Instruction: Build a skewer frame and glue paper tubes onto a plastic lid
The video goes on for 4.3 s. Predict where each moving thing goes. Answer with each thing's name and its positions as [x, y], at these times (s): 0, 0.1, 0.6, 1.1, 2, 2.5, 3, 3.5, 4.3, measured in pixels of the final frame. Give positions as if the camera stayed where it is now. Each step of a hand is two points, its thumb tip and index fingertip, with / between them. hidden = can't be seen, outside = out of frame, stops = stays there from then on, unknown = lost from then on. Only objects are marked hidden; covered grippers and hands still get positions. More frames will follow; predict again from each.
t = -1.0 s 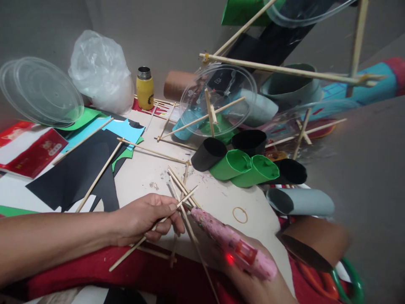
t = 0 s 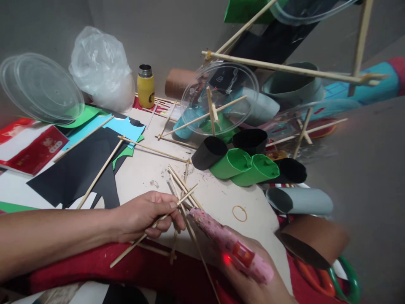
pink hot glue gun: [230, 245] [229, 247] [229, 246] [229, 248] [231, 249] [266, 246] [276, 259] stops
left hand: [186, 204]/[180, 220] [185, 206]/[180, 219] [183, 208]/[180, 219] [186, 208]/[182, 219] [185, 209]/[178, 219] [180, 209]/[184, 211] [182, 214]/[186, 217] [184, 213]/[184, 225] [186, 210]/[183, 203]
right hand: [210, 247]/[195, 219] [210, 249]/[193, 222] [210, 251]/[194, 221] [211, 253]/[194, 221] [216, 254]/[198, 229] [265, 255]/[264, 244] [220, 266]/[217, 239] [193, 235]/[200, 260] [197, 235]/[190, 255]

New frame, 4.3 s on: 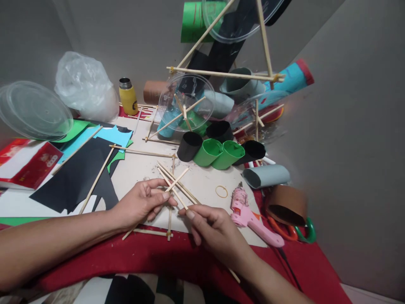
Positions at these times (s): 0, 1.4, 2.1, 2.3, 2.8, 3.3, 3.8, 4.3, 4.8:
left hand: [173, 192]/[173, 190] [173, 194]/[169, 189] [173, 194]/[169, 190] [173, 194]/[170, 192] [171, 186]/[171, 192] [169, 187]/[169, 191] [171, 191]/[172, 200] stops
right hand: [185, 210]/[183, 228] [186, 211]/[182, 226] [187, 209]/[178, 218] [188, 208]/[178, 216] stops

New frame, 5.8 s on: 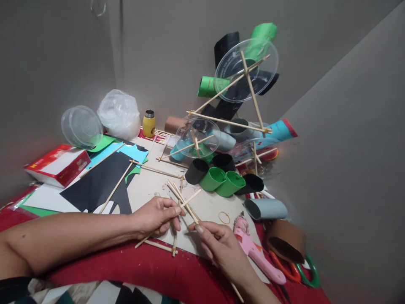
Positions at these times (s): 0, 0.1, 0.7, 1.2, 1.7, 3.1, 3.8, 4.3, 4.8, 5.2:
pink hot glue gun: [250, 248] [250, 248] [250, 248] [250, 248] [250, 248] [250, 248] [250, 248] [248, 246] [282, 250] [224, 226]
left hand: [185, 207]/[183, 216] [185, 207]/[183, 215] [186, 210]/[182, 215] [186, 208]/[184, 213] [188, 212]/[188, 219] [190, 214]/[183, 216] [185, 209]/[178, 208] [182, 209]/[177, 211] stops
right hand: [195, 224]/[185, 231] [195, 225]/[186, 232] [198, 222]/[187, 227] [197, 224]/[185, 225] [195, 226]/[183, 227] [198, 225]/[183, 228] [260, 263]/[257, 241] [263, 262]/[253, 233] [263, 249]/[248, 244] [213, 232]/[204, 215]

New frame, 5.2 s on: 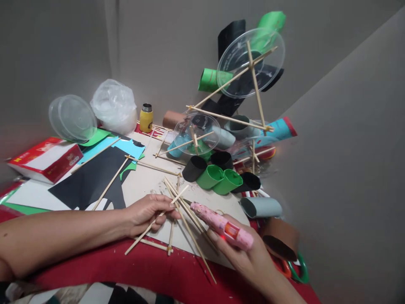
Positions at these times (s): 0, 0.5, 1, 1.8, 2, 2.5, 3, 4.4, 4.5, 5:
pink hot glue gun: [221, 225] [214, 224] [213, 226] [213, 227] [213, 227] [214, 229] [221, 222] [232, 241] stops
left hand: [176, 208]/[172, 208] [178, 206]/[175, 208] [178, 206]/[177, 209] [182, 207]/[180, 217] [181, 208]/[182, 219] [183, 207]/[181, 218] [181, 209]/[182, 215] [180, 207]/[176, 222] [179, 205]/[176, 220] [181, 204]/[175, 216]
right hand: [210, 231]/[200, 214] [203, 230]/[200, 230] [202, 232]/[206, 240] [203, 232]/[208, 239] [203, 232]/[208, 238] [203, 235]/[211, 243] [209, 227]/[211, 232] [179, 226]/[184, 243] [181, 225]/[186, 243] [185, 226]/[182, 242]

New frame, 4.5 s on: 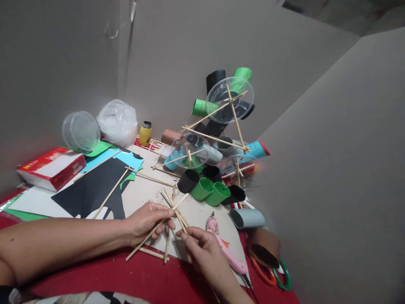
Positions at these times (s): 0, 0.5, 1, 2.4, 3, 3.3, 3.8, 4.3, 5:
crossed pair of wooden skewers: [174, 209] [175, 209] [176, 209] [174, 210] [172, 209] [165, 192] [167, 191] stops
left hand: [178, 212]/[175, 226] [179, 211]/[173, 222] [181, 217]/[181, 221] [181, 218]/[178, 231] [181, 218]/[182, 226] [176, 200]/[178, 206] [173, 192]/[179, 202] [173, 192]/[178, 200] [175, 198]/[176, 204]
right hand: [179, 231]/[183, 249] [183, 230]/[180, 248] [187, 228]/[178, 233] [183, 230]/[176, 239] [180, 232]/[178, 247] [191, 225]/[180, 231] [192, 227]/[182, 231] [194, 226]/[183, 231] [193, 223]/[185, 229]

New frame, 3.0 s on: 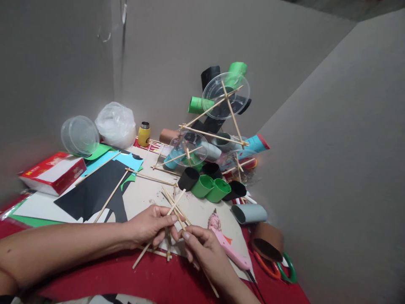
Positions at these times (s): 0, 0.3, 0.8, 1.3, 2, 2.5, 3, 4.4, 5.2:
crossed pair of wooden skewers: [172, 208] [165, 192] [167, 190] [167, 192] [169, 191] [167, 192] [164, 191] [159, 185] [167, 183]
left hand: [181, 216]/[183, 225] [175, 199]/[178, 205] [172, 191]/[179, 200] [173, 192]/[179, 199] [175, 197]/[176, 203] [176, 197]/[178, 202] [176, 197]/[179, 200] [176, 196]/[176, 199] [170, 189]/[174, 195]
right hand: [181, 230]/[180, 246] [192, 223]/[181, 230] [193, 225]/[184, 230] [195, 224]/[185, 230] [194, 221]/[186, 227] [192, 222]/[184, 229] [190, 223]/[183, 229] [192, 222]/[181, 226] [197, 216]/[187, 223]

